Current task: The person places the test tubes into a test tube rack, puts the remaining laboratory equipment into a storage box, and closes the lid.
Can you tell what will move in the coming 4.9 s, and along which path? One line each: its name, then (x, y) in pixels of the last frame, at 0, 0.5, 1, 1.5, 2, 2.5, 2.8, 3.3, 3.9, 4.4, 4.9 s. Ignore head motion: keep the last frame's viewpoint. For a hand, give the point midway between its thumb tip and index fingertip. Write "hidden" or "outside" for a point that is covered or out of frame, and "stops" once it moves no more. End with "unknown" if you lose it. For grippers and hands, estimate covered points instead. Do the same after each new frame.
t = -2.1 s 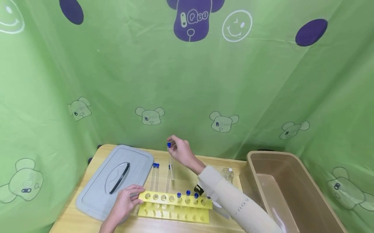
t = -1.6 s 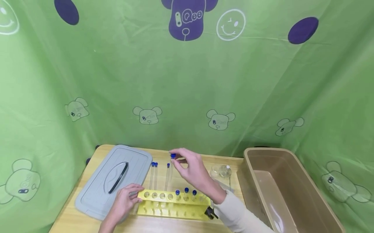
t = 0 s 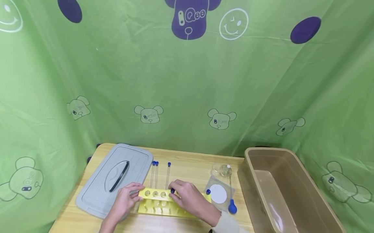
clear test tube with blue cap: (168, 176) (168, 176) (168, 176) (168, 176) (168, 178) (170, 176) (172, 167) (168, 161) (163, 181) (163, 191) (163, 197)
right hand: (178, 191) (181, 170) (177, 152) (181, 157) (177, 164) (179, 160) (180, 152) (176, 143) (170, 168) (170, 182) (171, 190)

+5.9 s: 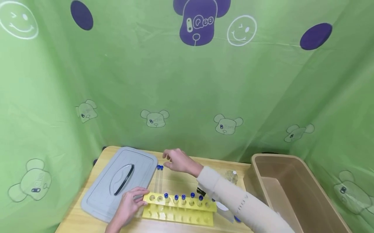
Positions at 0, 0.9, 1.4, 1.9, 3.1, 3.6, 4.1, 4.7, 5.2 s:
clear test tube with blue cap: (161, 181) (161, 180) (166, 180) (167, 169) (158, 190) (159, 197) (160, 201) stops
right hand: (173, 161) (172, 167) (173, 166) (172, 153) (165, 181) (165, 188) (166, 195) (165, 177) (167, 157)

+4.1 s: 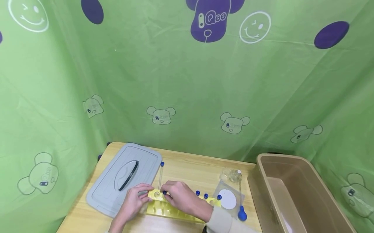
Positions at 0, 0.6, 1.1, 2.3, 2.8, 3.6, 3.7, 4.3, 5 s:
clear test tube with blue cap: (161, 177) (161, 177) (161, 177) (167, 178) (164, 158) (155, 184) (156, 186) (156, 196) (156, 197)
right hand: (172, 192) (172, 175) (172, 154) (175, 160) (171, 142) (162, 173) (163, 175) (163, 188) (166, 188)

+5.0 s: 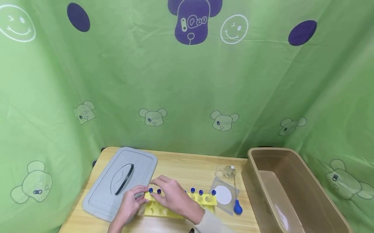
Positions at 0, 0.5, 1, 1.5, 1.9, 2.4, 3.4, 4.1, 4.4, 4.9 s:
clear test tube with blue cap: (177, 200) (177, 200) (177, 200) (177, 199) (179, 188) (180, 175) (176, 160) (178, 156) stops
clear test tube with blue cap: (168, 199) (168, 199) (168, 199) (168, 198) (170, 187) (171, 174) (169, 159) (170, 155) stops
clear test tube with blue cap: (160, 197) (160, 197) (160, 197) (161, 197) (163, 186) (164, 173) (164, 159) (164, 154) stops
clear test tube with blue cap: (153, 197) (153, 197) (153, 197) (153, 196) (156, 186) (158, 173) (156, 158) (157, 154) stops
yellow test tube rack: (179, 204) (179, 204) (179, 204) (181, 205) (182, 194) (183, 180) (180, 166) (180, 162) stops
left hand: (158, 194) (159, 195) (159, 195) (160, 194) (163, 184) (164, 172) (163, 157) (164, 153) stops
right hand: (161, 186) (214, 175) (229, 193) (222, 199) (222, 187) (220, 175) (215, 160) (215, 156) (215, 157) (218, 156)

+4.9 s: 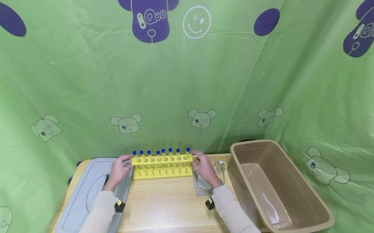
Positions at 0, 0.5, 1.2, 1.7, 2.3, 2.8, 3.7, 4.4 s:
brown plastic storage box: (272, 187) (272, 187) (272, 187) (272, 187) (273, 188) (276, 187) (246, 198) (189, 215)
left hand: (142, 160) (149, 157) (228, 157) (239, 157) (246, 152) (242, 153) (200, 169) (147, 217)
right hand: (201, 156) (229, 165) (322, 210) (323, 218) (332, 222) (337, 221) (321, 206) (254, 198)

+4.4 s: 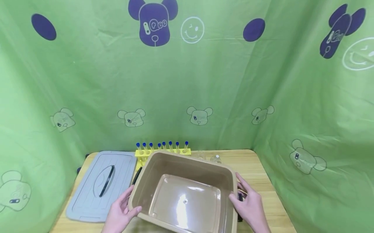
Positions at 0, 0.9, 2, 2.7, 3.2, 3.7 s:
brown plastic storage box: (185, 195) (163, 202) (160, 197) stops
glass dropper with blue bulb: (220, 179) (220, 179) hidden (219, 181) (223, 183) (234, 165)
left hand: (148, 195) (124, 212) (125, 204) (123, 200) stops
right hand: (242, 182) (212, 177) (213, 171) (229, 182) (233, 184) (242, 166)

